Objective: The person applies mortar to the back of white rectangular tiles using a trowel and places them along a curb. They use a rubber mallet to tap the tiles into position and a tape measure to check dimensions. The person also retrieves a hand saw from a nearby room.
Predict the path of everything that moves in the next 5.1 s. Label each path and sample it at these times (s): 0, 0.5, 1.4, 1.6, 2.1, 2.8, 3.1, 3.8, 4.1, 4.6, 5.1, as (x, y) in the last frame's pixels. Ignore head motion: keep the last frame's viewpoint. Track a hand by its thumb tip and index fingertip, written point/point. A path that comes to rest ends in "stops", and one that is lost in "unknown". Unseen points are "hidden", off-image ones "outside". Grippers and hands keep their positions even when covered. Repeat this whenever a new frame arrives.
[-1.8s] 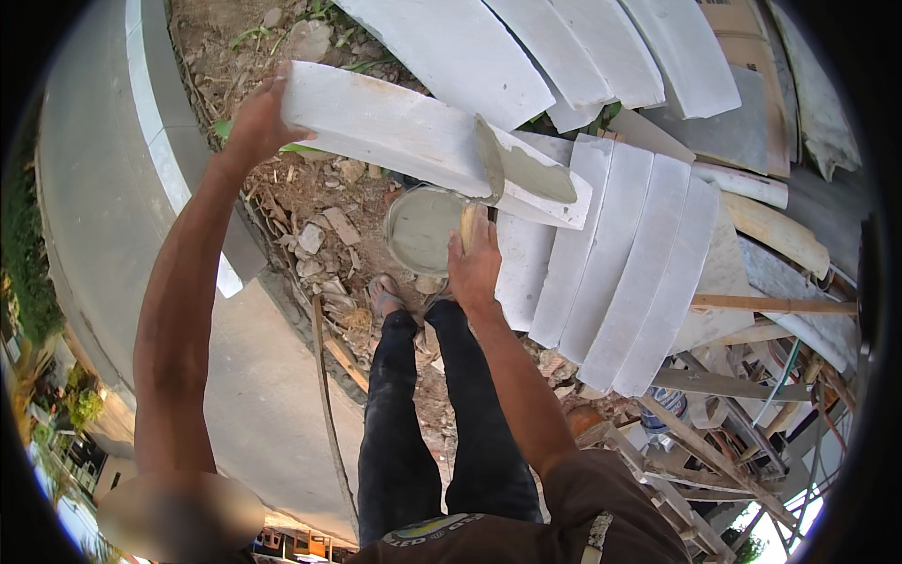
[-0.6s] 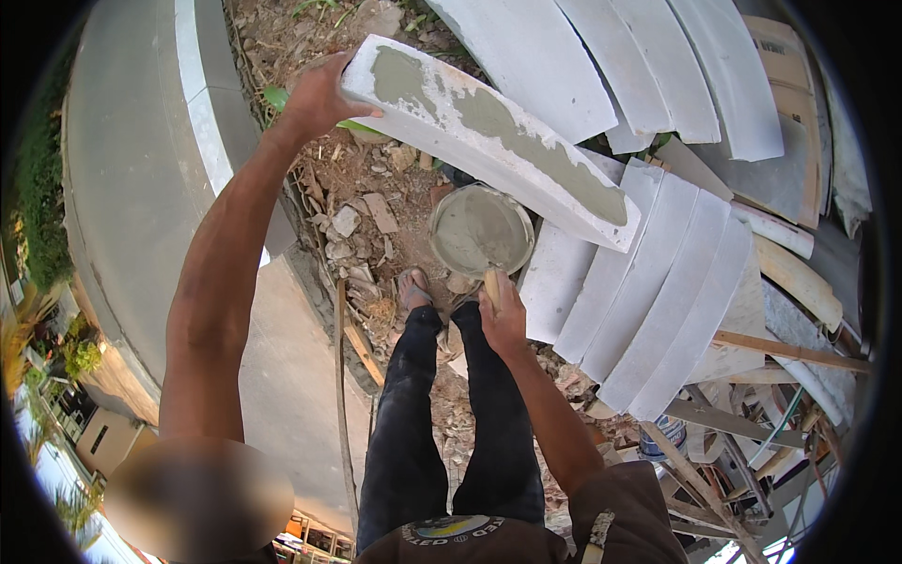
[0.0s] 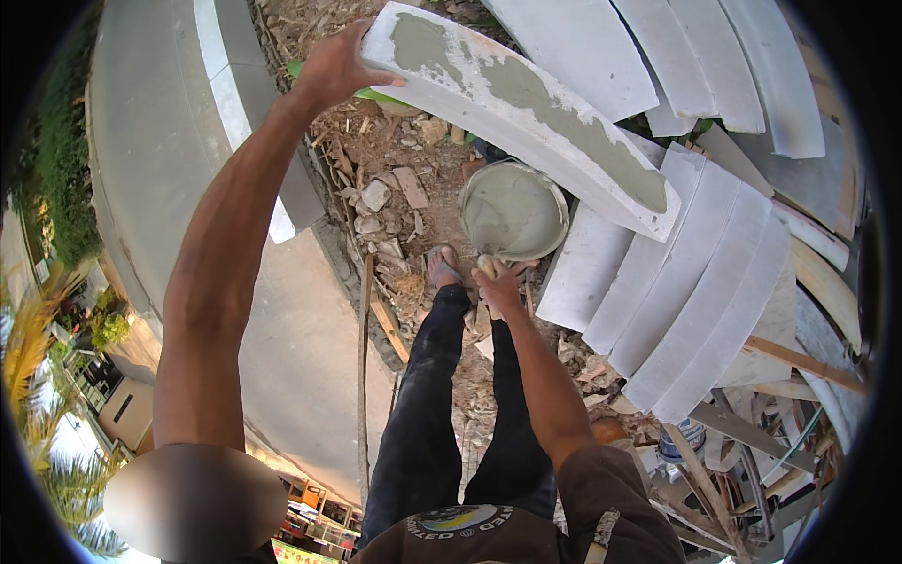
wooden-handled trowel: (483, 247) (546, 191) (598, 203) (643, 236) (634, 279) (644, 282) (613, 286) (586, 218) (506, 192) (556, 291) (598, 260)
left hand: (401, 82)/(376, 26) (398, 83)/(377, 23) (392, 81)/(373, 23) (388, 81)/(372, 25) (383, 80)/(369, 28) (386, 79)/(374, 31) (388, 78)/(376, 31) (392, 84)/(368, 34) (398, 83)/(379, 33) (386, 81)/(373, 32) (389, 78)/(375, 29)
right hand: (477, 271)/(485, 262) (544, 263)/(544, 229) (578, 251)/(608, 224) (617, 272)/(642, 256) (603, 302)/(627, 293) (610, 304)/(614, 293) (612, 303)/(591, 306) (538, 252)/(549, 242) (482, 221)/(507, 212) (544, 328)/(556, 311) (587, 270)/(588, 272)

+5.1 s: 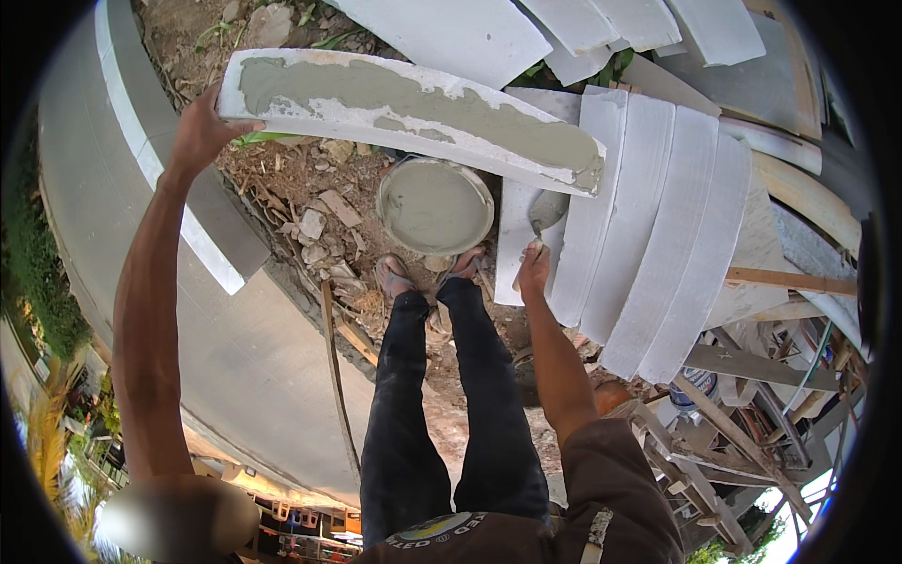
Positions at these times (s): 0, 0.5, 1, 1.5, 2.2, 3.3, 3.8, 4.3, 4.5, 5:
white rectangular block: (414, 113) (408, 117) (409, 121) (406, 124) (460, 391) (303, 433) (227, 420) (258, 402) (289, 380) (323, 339)
left hand: (257, 125)/(236, 82) (254, 131)/(232, 66) (253, 132)/(258, 62) (247, 147)/(244, 72) (313, 399)/(330, 383) (299, 503)/(315, 480) (285, 500)/(299, 481) (311, 465)/(321, 450) (331, 435)/(340, 422) (370, 398)/(375, 386)
right hand: (531, 243)/(534, 245) (550, 207)/(565, 198) (554, 193)/(567, 171) (569, 195)/(580, 167) (669, 310)/(662, 278) (260, 216)/(313, 185) (125, 271)/(151, 246) (176, 337)/(191, 315) (207, 319)/(220, 300) (249, 288)/(258, 261)

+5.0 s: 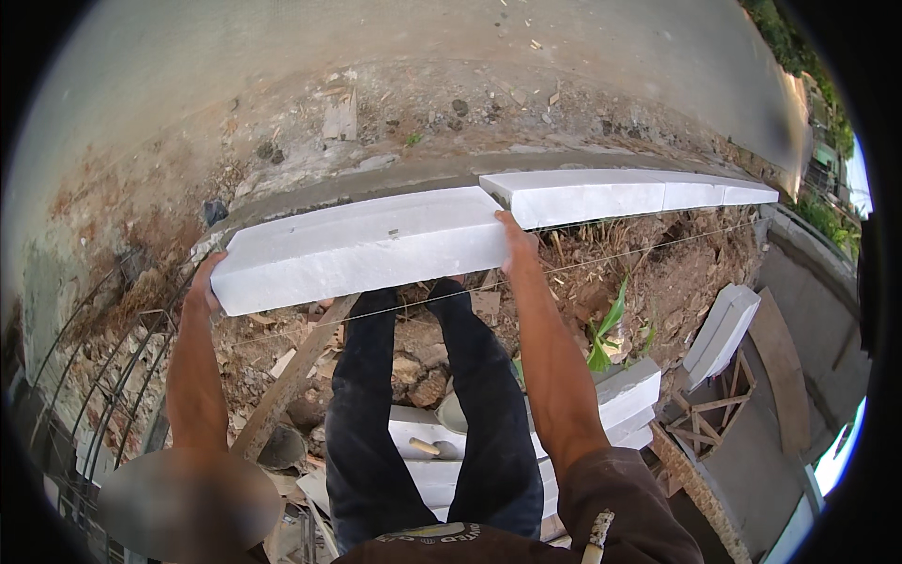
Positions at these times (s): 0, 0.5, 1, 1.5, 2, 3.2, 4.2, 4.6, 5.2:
white rectangular block: (366, 250) (375, 237) (373, 234) (376, 234) (379, 233) (377, 231) (348, 222) (376, 211) (397, 221)
wooden-handled rubber mallet: (541, 358) (541, 358) (541, 358) (541, 358) (541, 358) (541, 358) (541, 358) (541, 358) (569, 349)
left hand: (223, 252)/(236, 253) (249, 234)/(260, 240) (257, 233)/(265, 237) (253, 232)/(262, 239) (248, 229)/(245, 235) (272, 324)/(247, 298) (301, 263)/(291, 219) (294, 259)/(289, 226) (283, 266)/(281, 224)
right hand: (496, 212)/(501, 222) (511, 200)/(533, 221) (511, 193)/(527, 212) (511, 231)/(519, 218) (447, 257)/(432, 214) (431, 223)/(417, 187) (422, 228)/(419, 185) (456, 267)/(471, 254) (553, 338)/(552, 339)

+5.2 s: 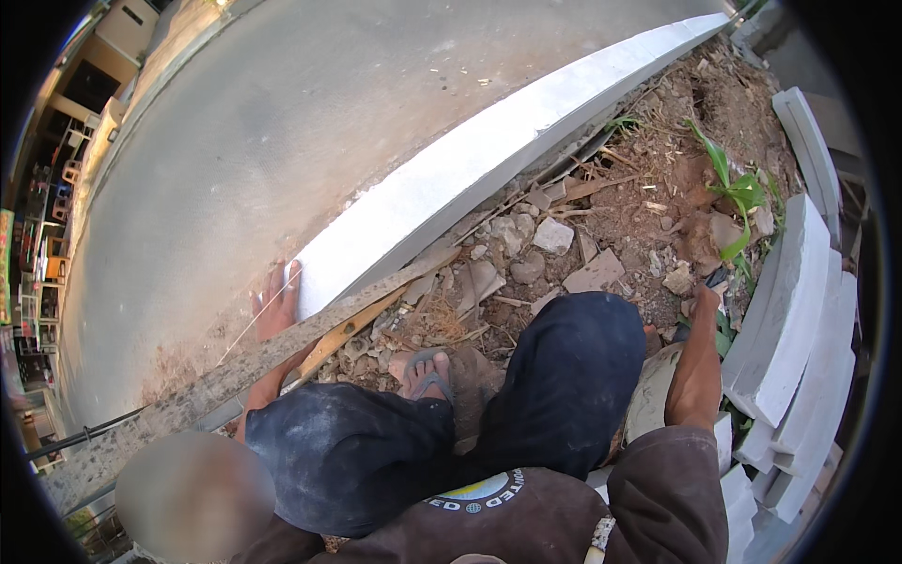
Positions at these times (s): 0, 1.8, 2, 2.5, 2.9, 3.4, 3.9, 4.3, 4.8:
white rectangular block: (416, 211) (360, 242) (363, 244) (363, 248) (354, 250) (352, 253) (360, 246) (370, 241) (376, 230)
wooden-handled rubber mallet: (715, 279) (328, 197) (336, 240) (315, 255) (309, 265) (296, 258) (259, 223) (360, 224) (471, 127)
left hand: (317, 329)/(288, 265) (306, 331)/(262, 294) (305, 332)/(260, 294) (301, 336)/(259, 293) (299, 343)/(262, 297) (296, 340)/(261, 293) (297, 349)/(258, 302) (303, 341)/(257, 295) (295, 339)/(250, 297)
right hand: (692, 283)/(692, 289) (387, 215)/(393, 202) (391, 231)/(403, 215) (373, 234)/(384, 214) (369, 248)/(374, 225) (361, 234)/(356, 216) (339, 223)/(336, 201) (419, 239)/(433, 225) (506, 170)/(521, 169)

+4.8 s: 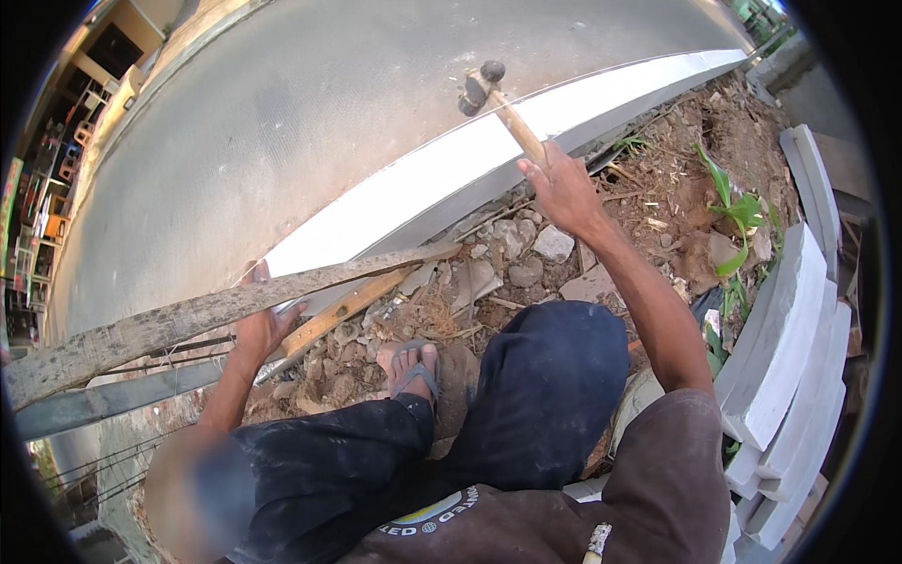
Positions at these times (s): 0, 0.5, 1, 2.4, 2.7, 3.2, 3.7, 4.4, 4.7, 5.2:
white rectangular block: (397, 211) (411, 206) (404, 207) (385, 225) (381, 224) (390, 219) (407, 207) (399, 208) (400, 208) (390, 219)
wooden-handled rubber mallet: (505, 113) (584, 94) (527, 119) (314, 181) (296, 169) (344, 210) (417, 190) (491, 131) (395, 129) (352, 229)
left hand: (301, 310)/(262, 259) (304, 303)/(265, 253) (307, 304)/(264, 257) (309, 320)/(279, 271) (307, 327)/(276, 273) (308, 322)/(281, 270) (308, 317)/(272, 256) (318, 302)/(274, 260) (318, 298)/(283, 273) (313, 301)/(282, 294)
right hand: (533, 164)/(548, 166) (573, 150)/(587, 158) (549, 155)/(565, 159) (366, 208)/(368, 193) (362, 206)/(365, 187) (382, 216)/(381, 194) (458, 219)/(474, 212) (521, 165)/(535, 170) (427, 176)/(440, 174) (392, 227)/(404, 213)

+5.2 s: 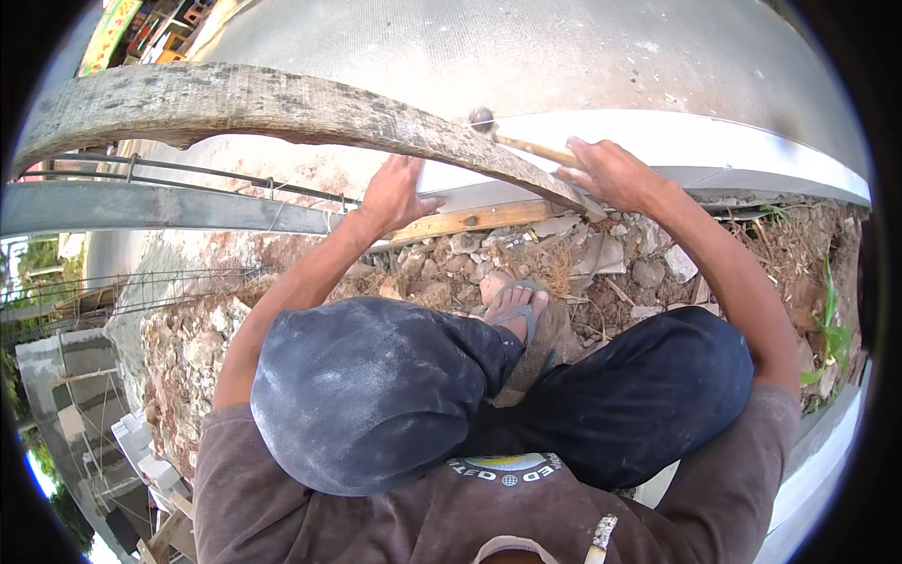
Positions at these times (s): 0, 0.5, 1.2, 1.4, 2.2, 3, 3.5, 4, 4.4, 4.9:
white rectangular block: (550, 152) (554, 150) (556, 150) (552, 148) (560, 150) (556, 144) (554, 148) (573, 154) stops
wooden-handled rubber mallet: (519, 144) (533, 142) (634, 110) (657, 111) (646, 127) (694, 125) (677, 138) (695, 279) (704, 352) (760, 423)
left hand: (440, 197)/(409, 178) (430, 206)/(410, 160) (427, 204)/(411, 140) (418, 203)/(404, 139) (425, 204)/(410, 140) (420, 203)/(413, 149) (428, 206)/(418, 145) (469, 274)/(486, 267) (482, 283)/(461, 245) unknown
right hand: (562, 160)/(574, 153) (577, 157)/(587, 146) (658, 164)/(670, 171) (666, 171)/(677, 175) (668, 176)/(673, 136) (710, 168)/(716, 137) (689, 187)/(699, 155) (667, 286)/(670, 286) (683, 354)/(681, 357) (752, 423)/(744, 419)

